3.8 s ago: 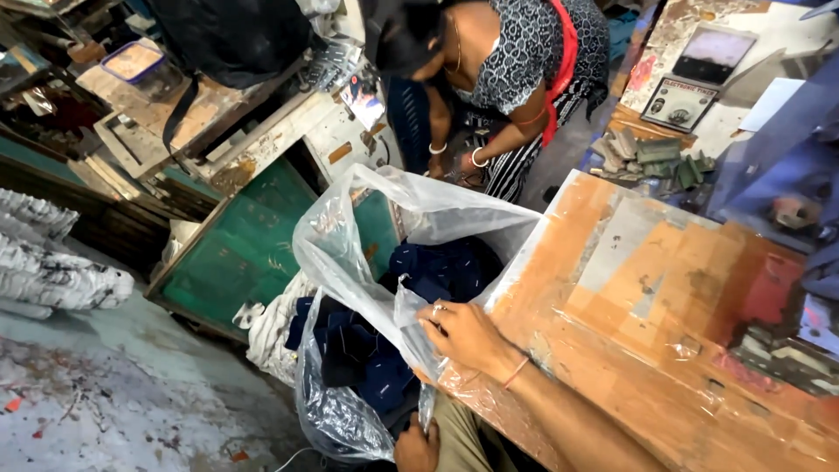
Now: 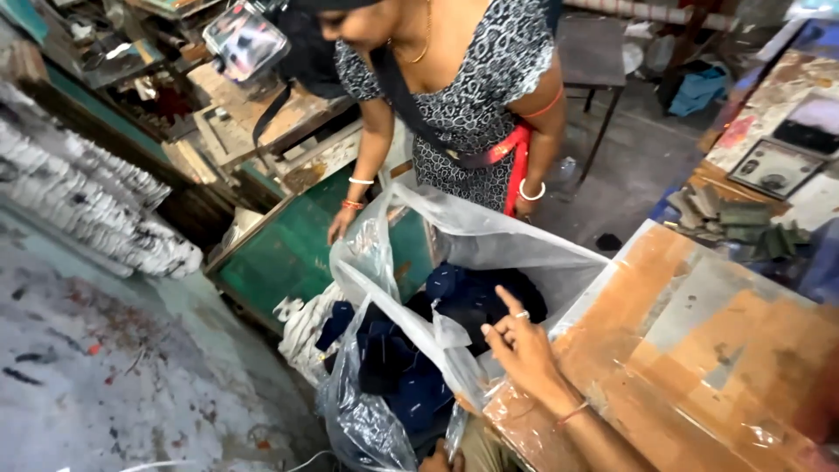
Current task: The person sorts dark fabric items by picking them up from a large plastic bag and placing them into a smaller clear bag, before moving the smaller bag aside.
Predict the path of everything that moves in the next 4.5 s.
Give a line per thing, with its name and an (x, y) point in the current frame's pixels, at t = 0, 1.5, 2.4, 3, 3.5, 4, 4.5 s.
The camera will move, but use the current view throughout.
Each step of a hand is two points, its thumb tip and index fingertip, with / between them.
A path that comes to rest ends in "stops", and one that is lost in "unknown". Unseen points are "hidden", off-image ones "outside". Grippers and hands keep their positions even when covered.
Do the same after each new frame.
right hand: (485, 331)/(496, 291) (479, 351)/(476, 342) (478, 349)/(476, 341) (479, 349)/(477, 342) (484, 351)/(481, 345) stops

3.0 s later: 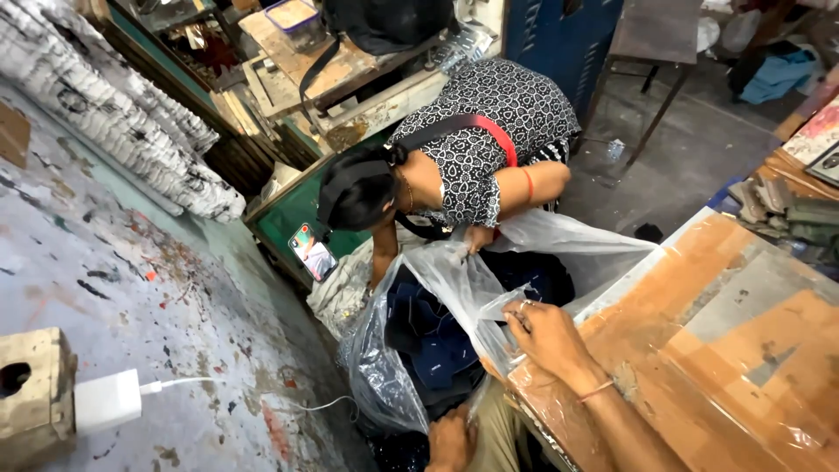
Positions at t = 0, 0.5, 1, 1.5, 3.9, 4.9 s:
left hand: (474, 424)/(465, 410) (467, 422)/(459, 404) (464, 424)/(456, 401) (460, 421)/(448, 396) unknown

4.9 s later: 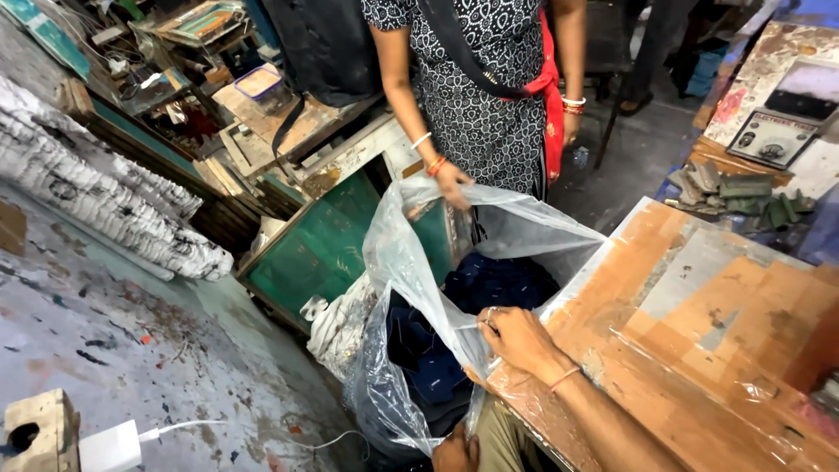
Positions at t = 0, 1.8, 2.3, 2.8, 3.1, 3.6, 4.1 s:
right hand: (482, 326)/(483, 326) (472, 321)/(478, 322) (469, 312)/(472, 306) (467, 310)/(472, 289) (488, 300)/(493, 277) (540, 281)/(524, 274) (541, 272)/(523, 266)

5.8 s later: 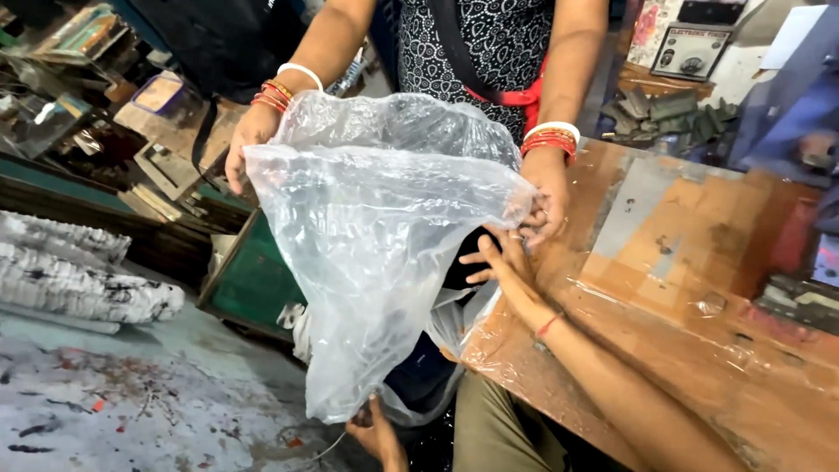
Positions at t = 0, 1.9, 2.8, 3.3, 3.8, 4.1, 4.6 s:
smaller clear plastic bag: (378, 236) (475, 305) (253, 258) (313, 334) (310, 298) (321, 298) (324, 295)
left hand: (370, 398)/(355, 407) (369, 407)/(360, 400) (126, 204)/(111, 196) (257, 311)/(262, 318) (317, 283)/(254, 293) (353, 283)/(280, 278) (286, 335)/(277, 300)
right hand: (484, 240)/(494, 218) (652, 274)/(644, 273) (388, 280)/(380, 273) (409, 275)/(418, 289) (410, 329)/(394, 280) (408, 344)/(394, 295) (419, 315)/(424, 281)

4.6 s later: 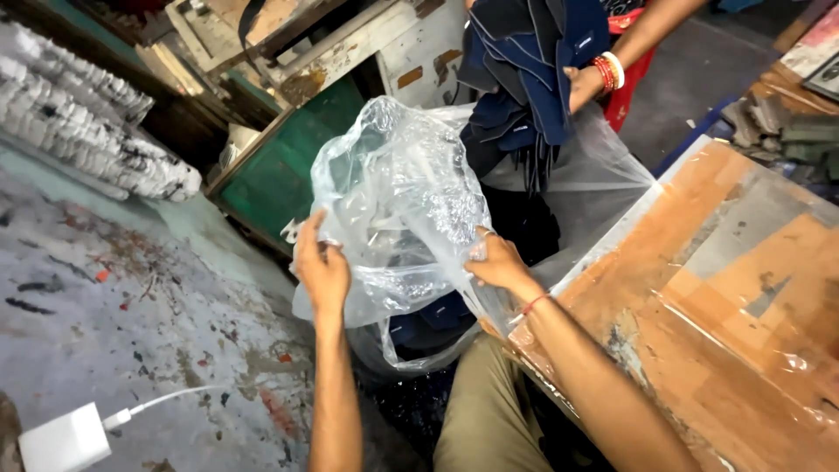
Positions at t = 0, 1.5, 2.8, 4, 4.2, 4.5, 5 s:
smaller clear plastic bag: (396, 220) (399, 257) (395, 242) (398, 237) (399, 244) stops
left hand: (327, 249)/(326, 208) (320, 236)/(318, 233) (328, 246)/(307, 205) (336, 269)/(312, 230) (339, 272)/(317, 232) stops
right hand: (467, 263)/(478, 227) (486, 245)/(492, 209) (489, 247)/(486, 208) (489, 248)/(480, 212) (486, 257)/(465, 234) (485, 261)/(467, 236) (484, 265)/(468, 239)

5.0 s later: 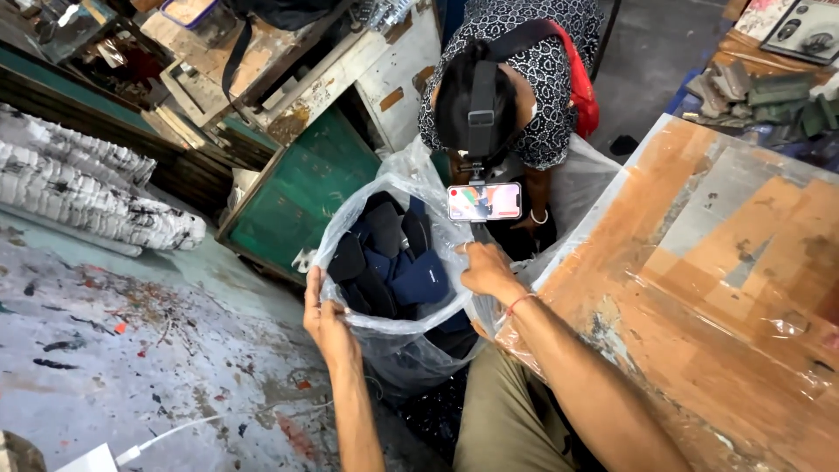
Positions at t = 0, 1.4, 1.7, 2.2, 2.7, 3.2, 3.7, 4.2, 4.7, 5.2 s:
smaller clear plastic bag: (393, 266) (398, 262) (400, 281) (394, 283) (382, 276) (384, 267) (376, 268) (379, 268) (382, 263) (383, 271)
right hand: (473, 273)/(455, 251) (476, 272)/(466, 246) (474, 272)/(466, 245) (475, 274)/(466, 247) (477, 265)/(469, 232) (471, 265)/(464, 233) (465, 266)/(458, 234) (466, 266)/(457, 235) (466, 266)/(458, 235) (468, 268)/(458, 244)

